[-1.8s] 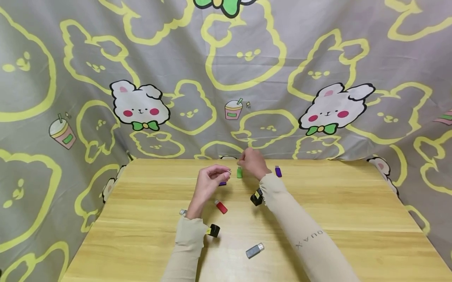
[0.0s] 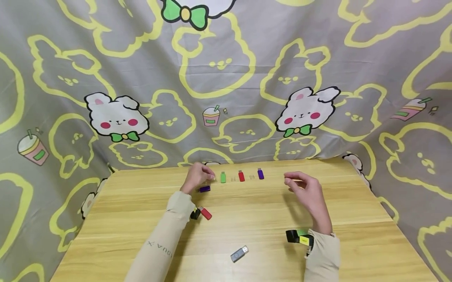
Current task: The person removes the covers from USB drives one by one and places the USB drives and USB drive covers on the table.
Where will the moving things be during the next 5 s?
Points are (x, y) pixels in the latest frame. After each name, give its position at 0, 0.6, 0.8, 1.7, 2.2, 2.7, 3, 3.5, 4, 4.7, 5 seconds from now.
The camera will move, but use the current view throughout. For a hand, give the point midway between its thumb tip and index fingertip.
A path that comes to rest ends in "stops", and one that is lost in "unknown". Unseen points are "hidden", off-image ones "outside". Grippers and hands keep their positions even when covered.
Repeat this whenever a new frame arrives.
green USB drive: (302, 232) (302, 232) (302, 232) (302, 232) (302, 232) (302, 232) (299, 234) (299, 233) (298, 234) (286, 211) (276, 200)
clear USB cover: hidden (293, 233) (293, 233) (293, 233) (293, 233) (293, 233) (293, 233) (292, 232) (292, 233) (282, 208) (271, 196)
left hand: (214, 177) (214, 179) (213, 177) (203, 175) (198, 175) (200, 177) (203, 179) (199, 177) (200, 178) (203, 179) (205, 180)
right hand: (286, 179) (300, 180) (298, 181) (290, 181) (282, 187) (296, 224) (295, 236) (296, 238) (297, 238) (286, 213) (274, 201)

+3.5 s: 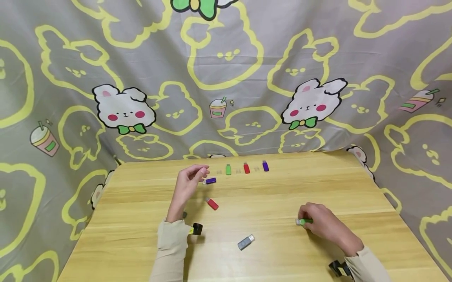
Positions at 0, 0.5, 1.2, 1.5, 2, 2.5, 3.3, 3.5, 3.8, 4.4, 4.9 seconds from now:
green USB drive: (304, 222) (304, 223) (293, 201) (282, 190) (263, 173) (247, 169) (234, 174) (234, 175) stops
clear USB cover: (298, 222) (298, 222) (288, 198) (277, 187) (257, 171) (242, 166) (230, 172) (230, 174) stops
left hand: (206, 169) (207, 170) (210, 170) (213, 171) (216, 171) (218, 170) (229, 172) (230, 174) stops
right hand: (301, 227) (303, 227) (292, 203) (280, 192) (260, 174) (245, 169) (235, 174) (234, 176) (233, 178) stops

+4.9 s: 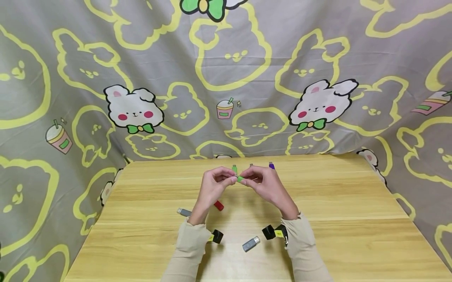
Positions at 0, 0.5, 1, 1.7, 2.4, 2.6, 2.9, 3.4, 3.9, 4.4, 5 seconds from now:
green USB drive: (240, 179) (255, 177) (254, 177) (235, 175) (218, 167) (217, 168) stops
clear USB cover: (236, 178) (211, 169) (217, 171) (213, 170) (212, 169) (212, 170) (212, 170) (211, 170) (210, 172) stops
left hand: (237, 178) (212, 169) (217, 172) (213, 171) (212, 170) (212, 170) (212, 170) (212, 171) (211, 172) (210, 173) (207, 171)
right hand: (241, 180) (256, 179) (253, 178) (235, 174) (219, 163) (217, 163) (216, 167) (218, 167) (221, 161) (241, 170) (253, 173)

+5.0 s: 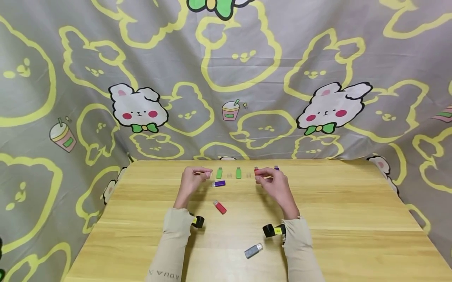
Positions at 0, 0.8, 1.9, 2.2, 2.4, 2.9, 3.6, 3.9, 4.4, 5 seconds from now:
gray USB drive: (252, 251) (252, 251) (252, 251) (252, 251) (252, 251) (252, 251) (251, 251) (251, 250) (250, 217) (247, 181)
clear USB cover: (259, 247) (259, 247) (259, 247) (259, 247) (259, 247) (259, 247) hidden hidden hidden (245, 188)
left hand: (210, 173) (211, 173) (212, 169) (214, 170) (215, 170) (212, 171) (211, 171) (211, 171) (214, 171) (223, 173)
right hand: (257, 177) (273, 174) (272, 175) (270, 175) (266, 176) (249, 208) (247, 255) (249, 255) (247, 222) (244, 178)

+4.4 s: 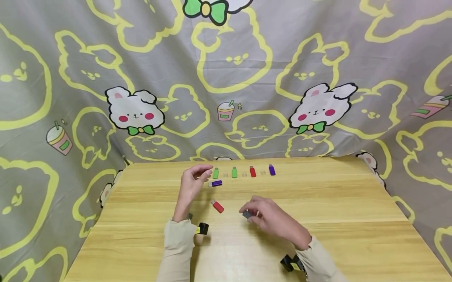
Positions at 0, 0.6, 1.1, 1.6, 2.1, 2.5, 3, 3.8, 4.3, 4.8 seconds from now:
gray USB drive: (247, 214) (243, 179) (245, 173) (240, 174) (237, 178) (237, 180) (236, 180) (236, 181) (241, 182) (246, 180)
clear USB cover: hidden (242, 186) (240, 178) (235, 177) (233, 177) (232, 179) (232, 179) (232, 180) (218, 173) (221, 174)
left hand: (211, 170) (220, 172) (228, 175) (233, 177) (232, 176) (233, 177) (233, 178) (232, 178) (220, 173) (222, 175)
right hand: (244, 219) (240, 176) (244, 172) (241, 173) (237, 178) (237, 181) (236, 182) (236, 183) (241, 185) (246, 181)

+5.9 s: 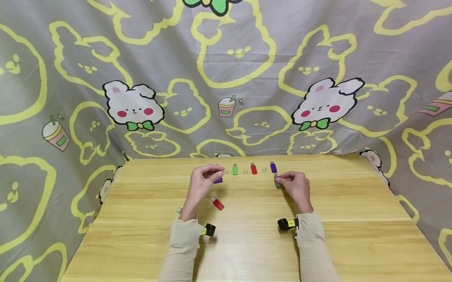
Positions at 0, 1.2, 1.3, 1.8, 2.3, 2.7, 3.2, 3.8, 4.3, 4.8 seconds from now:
clear USB cover: (223, 172) (233, 176) (237, 178) (258, 176) (268, 183) (269, 187) stops
left hand: (223, 172) (234, 178) (237, 179) (258, 177) (271, 183) (271, 186) (272, 184) (263, 170) (221, 163) (200, 164)
right hand: (280, 179) (282, 183) (284, 179) (294, 173) (303, 172) (302, 173) (301, 172) (297, 172) (292, 172) (281, 172)

